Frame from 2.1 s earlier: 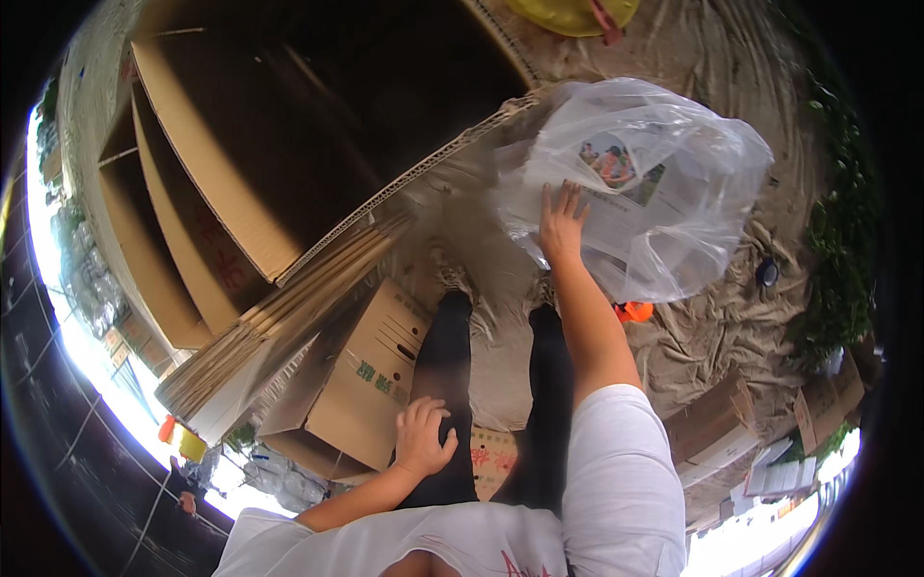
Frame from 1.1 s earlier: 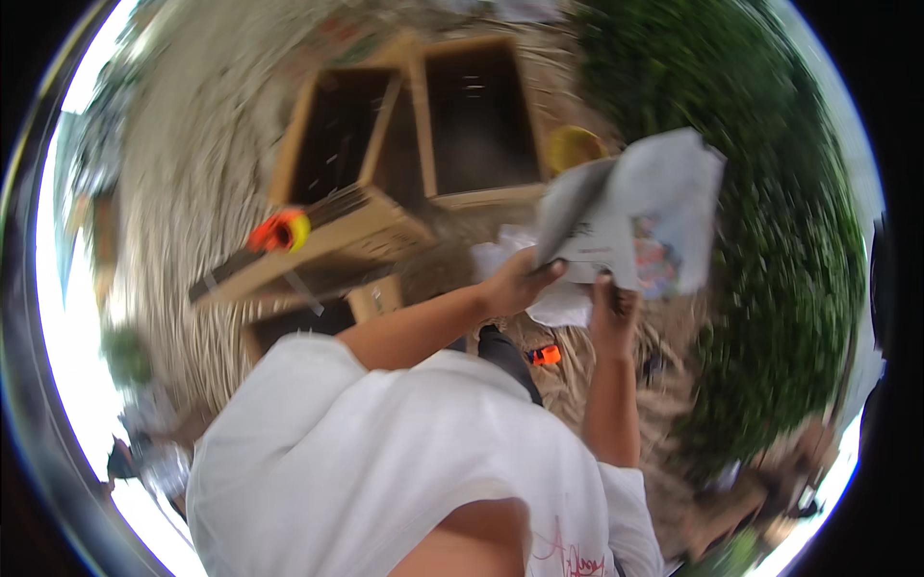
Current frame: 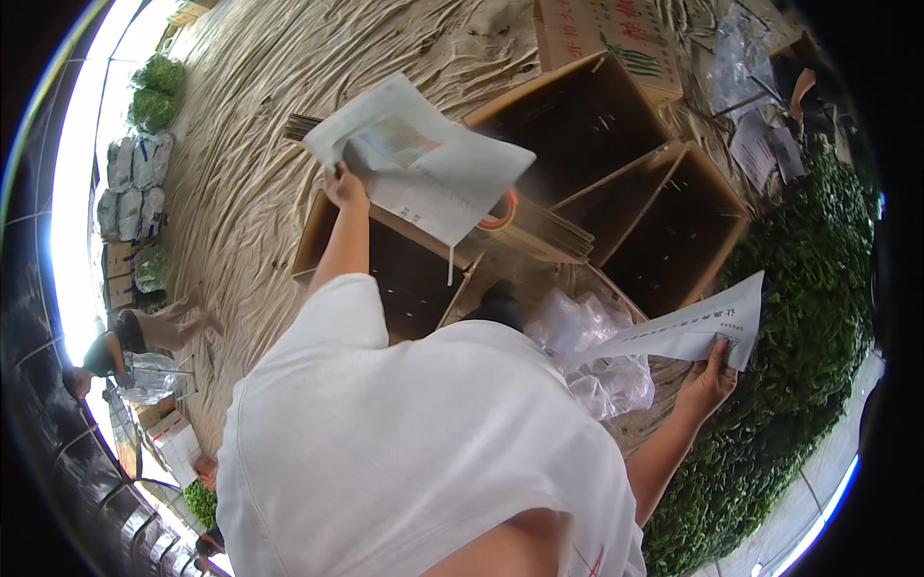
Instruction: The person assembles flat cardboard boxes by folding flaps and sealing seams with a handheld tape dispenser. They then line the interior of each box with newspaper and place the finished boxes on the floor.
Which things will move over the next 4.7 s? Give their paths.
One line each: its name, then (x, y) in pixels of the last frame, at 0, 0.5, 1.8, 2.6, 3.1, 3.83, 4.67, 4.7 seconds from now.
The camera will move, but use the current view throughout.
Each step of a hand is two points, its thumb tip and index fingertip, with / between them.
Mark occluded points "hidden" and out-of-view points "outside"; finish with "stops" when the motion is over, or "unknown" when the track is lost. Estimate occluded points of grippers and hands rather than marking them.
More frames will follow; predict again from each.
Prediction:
newspaper sheet with a color photo of people: (686, 332) (662, 263) (713, 381) (706, 473) (705, 473) (722, 448) (723, 341) (711, 333)
newspaper sheet with a colorful picture and orange panel: (419, 159) (388, 165) (392, 136) stops
left hand: (343, 164)/(337, 162) (414, 211)/(418, 211) (711, 403)/(716, 392) (717, 489)/(722, 486) (724, 489)/(723, 483) (708, 468)/(720, 458) (745, 210)/(740, 204) (738, 198)/(733, 194)
right hand: (725, 345)/(728, 334) (700, 279)/(698, 267) (723, 412)/(734, 396) (718, 498)/(714, 492) (715, 495)/(708, 497) (718, 473)/(713, 460) (739, 430)/(732, 428) (736, 430)/(730, 427)

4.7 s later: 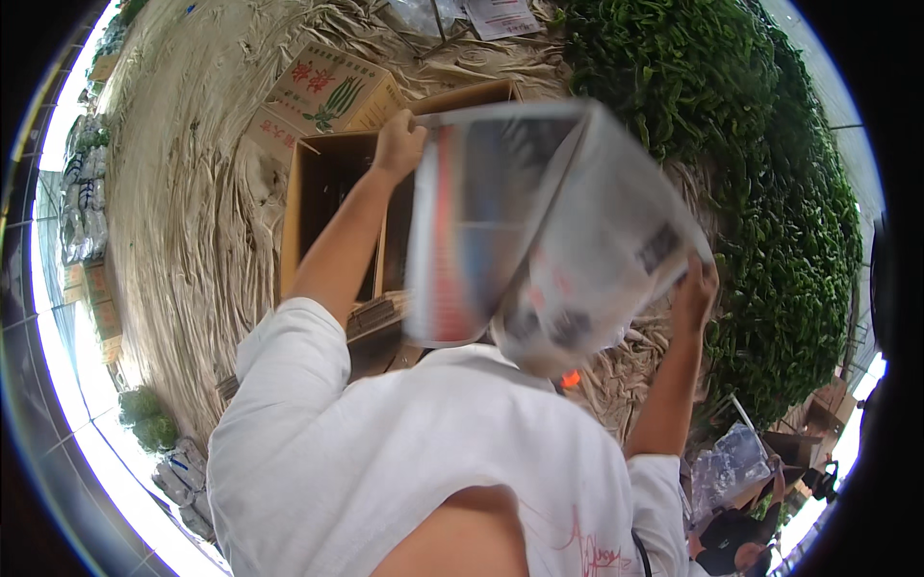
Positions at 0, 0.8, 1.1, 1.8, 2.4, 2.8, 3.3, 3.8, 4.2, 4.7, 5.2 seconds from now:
newspaper sheet with a color photo of people: (546, 231) (490, 184) (500, 202) (488, 195) (482, 196) (482, 190) (480, 164) (487, 159) hidden hidden hidden
open cardboard box: (465, 98) (465, 98) (465, 98) (465, 98) (465, 98) (465, 98) (465, 98) (480, 115) (491, 45) (482, 51) (482, 51)
left hand: (424, 122)/(420, 126) (430, 122)/(434, 109) (460, 131)/(457, 130) (453, 150)/(446, 143) (484, 205)/(485, 187) (503, 201)/(505, 185) (470, 215)/(455, 193) (442, 191)/(439, 196) (447, 81)/(442, 85) (406, 251)/(403, 240) (274, 361)/(266, 370)
right hand: (692, 252)/(685, 256) (477, 282)/(478, 282) (454, 252)/(456, 252) (469, 234)/(470, 234) (504, 244)/(502, 239) (506, 218)/(508, 206) (528, 207)/(531, 185) (580, 168)/(583, 172) (587, 90)/(592, 89) (553, 247)/(549, 239) (493, 224)/(483, 219)

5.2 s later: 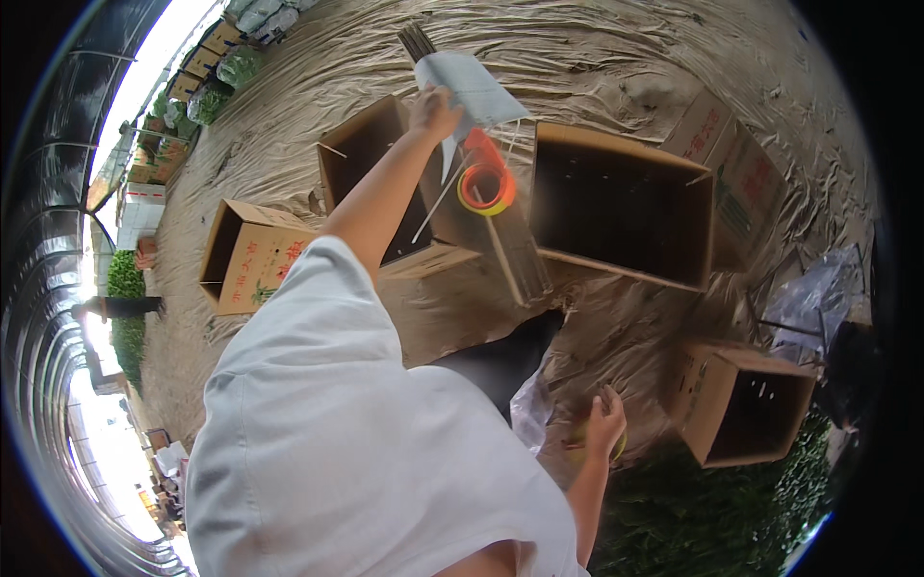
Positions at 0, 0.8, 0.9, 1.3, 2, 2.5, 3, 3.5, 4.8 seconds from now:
newspaper sheet with a colorful picture and orange panel: (466, 94) (443, 67) (437, 52) (480, 9) (640, 55) (678, 99) (582, 32) (627, 188) (586, 250)
newspaper sheet with a headline and dark photo: hidden hidden hidden hidden (648, 61) (623, 118) (428, 94) (419, 139) (327, 149)
left hand: (464, 109)/(449, 95) (419, 65)/(419, 48) (413, 57)/(414, 32) (475, 16)/outside (683, 105)/(664, 114) (635, 92)/(635, 110) (400, 138)/(387, 138) (390, 188)/(385, 192) (333, 203)/(337, 203)
right hand: (600, 399)/(606, 387) (670, 209)/(663, 199) (669, 201)/(661, 191) (695, 151)/(678, 150) (687, 120)/(673, 124) (692, 134)/(679, 141) (640, 85)/(648, 70) (692, 250)/(696, 244) (606, 228)/(612, 220)

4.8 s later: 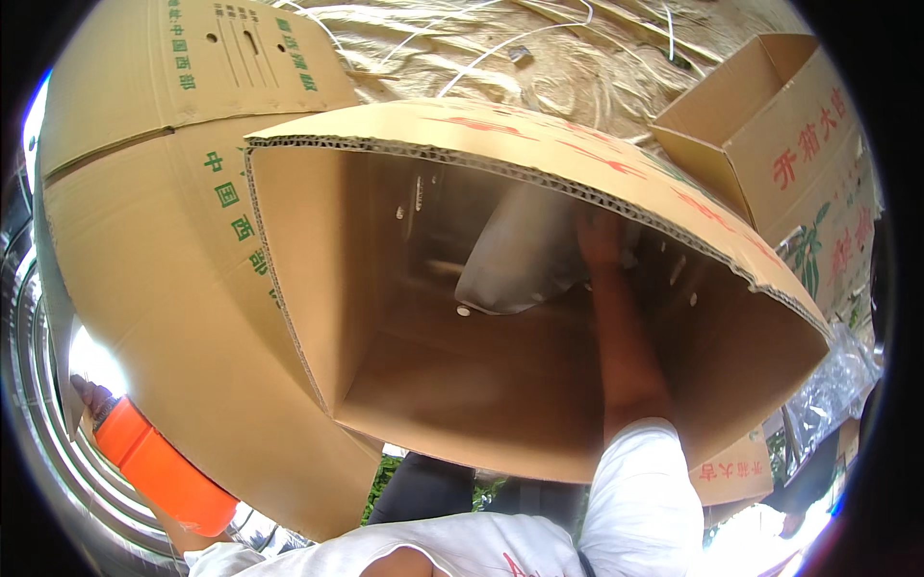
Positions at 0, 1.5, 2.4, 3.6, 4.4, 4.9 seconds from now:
newspaper sheet with a colorful picture and orange panel: (531, 248) (476, 238) hidden (539, 237) stops
newspaper sheet with a headline and dark photo: (65, 310) hidden hidden (96, 310) (98, 380) hidden
open cardboard box with red and green print: (780, 166) (780, 166) (780, 166) (780, 166) (815, 191) (868, 332)
left hand: (108, 378)/(111, 367) (128, 411)/(132, 397) (131, 416)/(135, 398) (95, 394)/(90, 376) unknown
right hand: (577, 210)/(593, 193) (520, 211)/(524, 199) (551, 290)/(553, 281) (789, 278)/(813, 251) (810, 283)/(806, 285) unknown

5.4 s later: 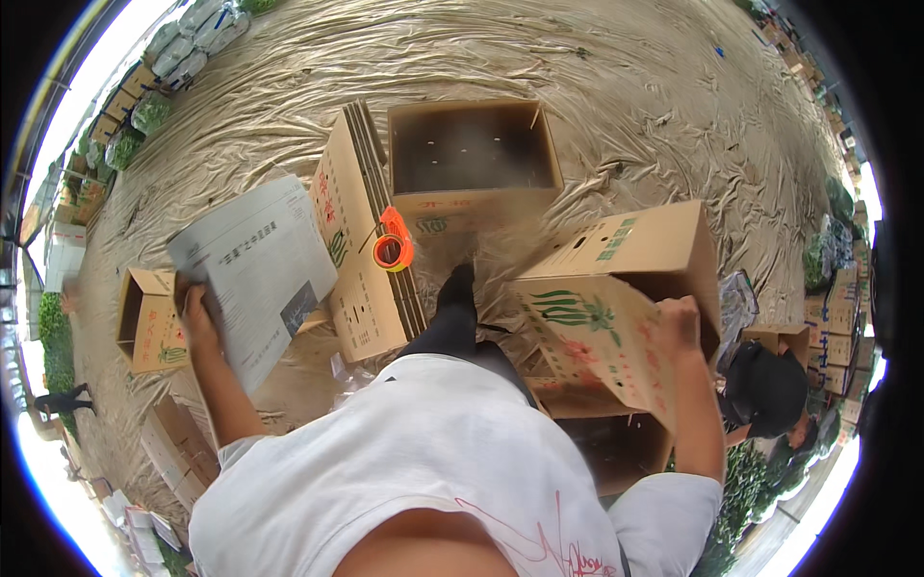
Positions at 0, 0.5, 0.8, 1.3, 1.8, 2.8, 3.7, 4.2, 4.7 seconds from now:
newspaper sheet with a headline and dark photo: (257, 274) (236, 305) (215, 372) (234, 446) (338, 416) hidden (360, 392) (348, 388) (345, 388)
open cardboard box with red and green print: (624, 310) (551, 294) (515, 302) (411, 305) stops
stack of flattened cardboard boxes: (364, 231) (364, 231) (364, 231) (364, 231) (282, 279) (282, 239) (335, 239) (311, 247) (304, 244)
orange tape dispenser with yellow roll: (393, 242) (393, 242) (393, 242) (393, 242) (393, 242) (393, 242) (329, 250) (415, 206) (330, 199)
left hand: (191, 286)/(189, 268) (150, 325)/(144, 299) (142, 414)/(129, 385) (193, 465)/(180, 452) (349, 402)/(347, 405) (354, 361)/(368, 375) (384, 363)/(404, 371) (371, 352)/(388, 362) (369, 356)/(386, 367)
right hand: (647, 321)/(655, 314) (490, 318)/(488, 319) (446, 354)/(447, 352) (403, 270)/(412, 267) (391, 237)/(390, 247) (381, 202)/(409, 198) (350, 226)/(353, 179) (420, 219)/(421, 212) (368, 195)/(384, 186)

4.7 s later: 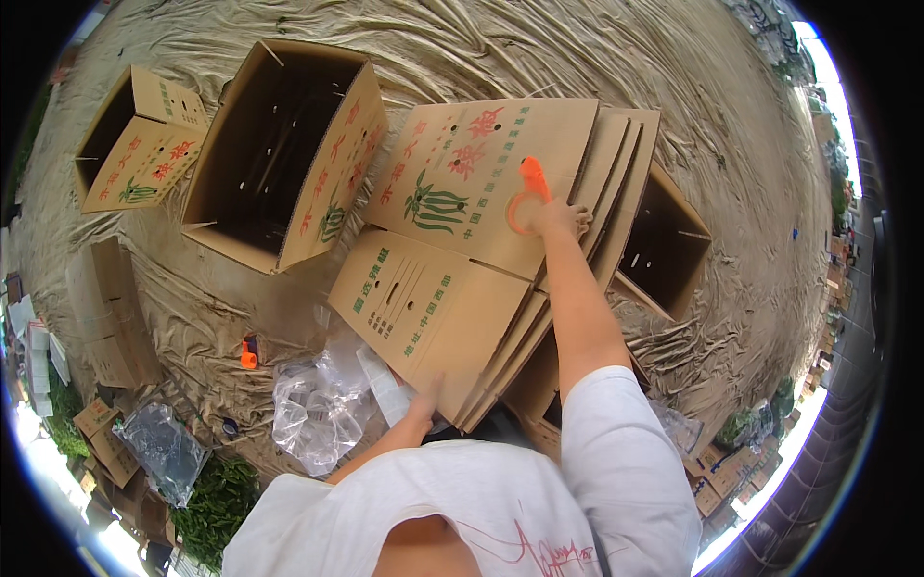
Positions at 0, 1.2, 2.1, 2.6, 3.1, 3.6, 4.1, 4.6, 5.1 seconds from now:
newspaper sheet with a headline and dark photo: (387, 385) (356, 375) (453, 410) (348, 434) (329, 417) (338, 408) (337, 414) (335, 411) (392, 413)
stack of flattened cardboard boxes: (484, 252) (500, 251) (540, 258) (526, 250) stops
orange tape dispenser with yellow roll: (530, 199) (579, 342) (556, 319) (619, 289) (608, 243) (624, 235) (628, 229) (622, 230) (660, 297)
left hand: (440, 372)/(439, 377) (400, 361)/(422, 362) (463, 411)/(454, 412) (348, 467)/(344, 462) (311, 469)/(308, 465) (319, 460)/(316, 455) (318, 464)/(315, 459) (318, 461)/(315, 455) (395, 452)/(368, 408)
right hand: (544, 203)/(561, 202) (570, 333)/(565, 323) (546, 315)/(545, 308) (607, 286)/(596, 285) (592, 233)/(600, 258) (609, 229)/(618, 242) (608, 223)/(619, 238) (603, 219)/(620, 244) (506, 393)/(497, 350)

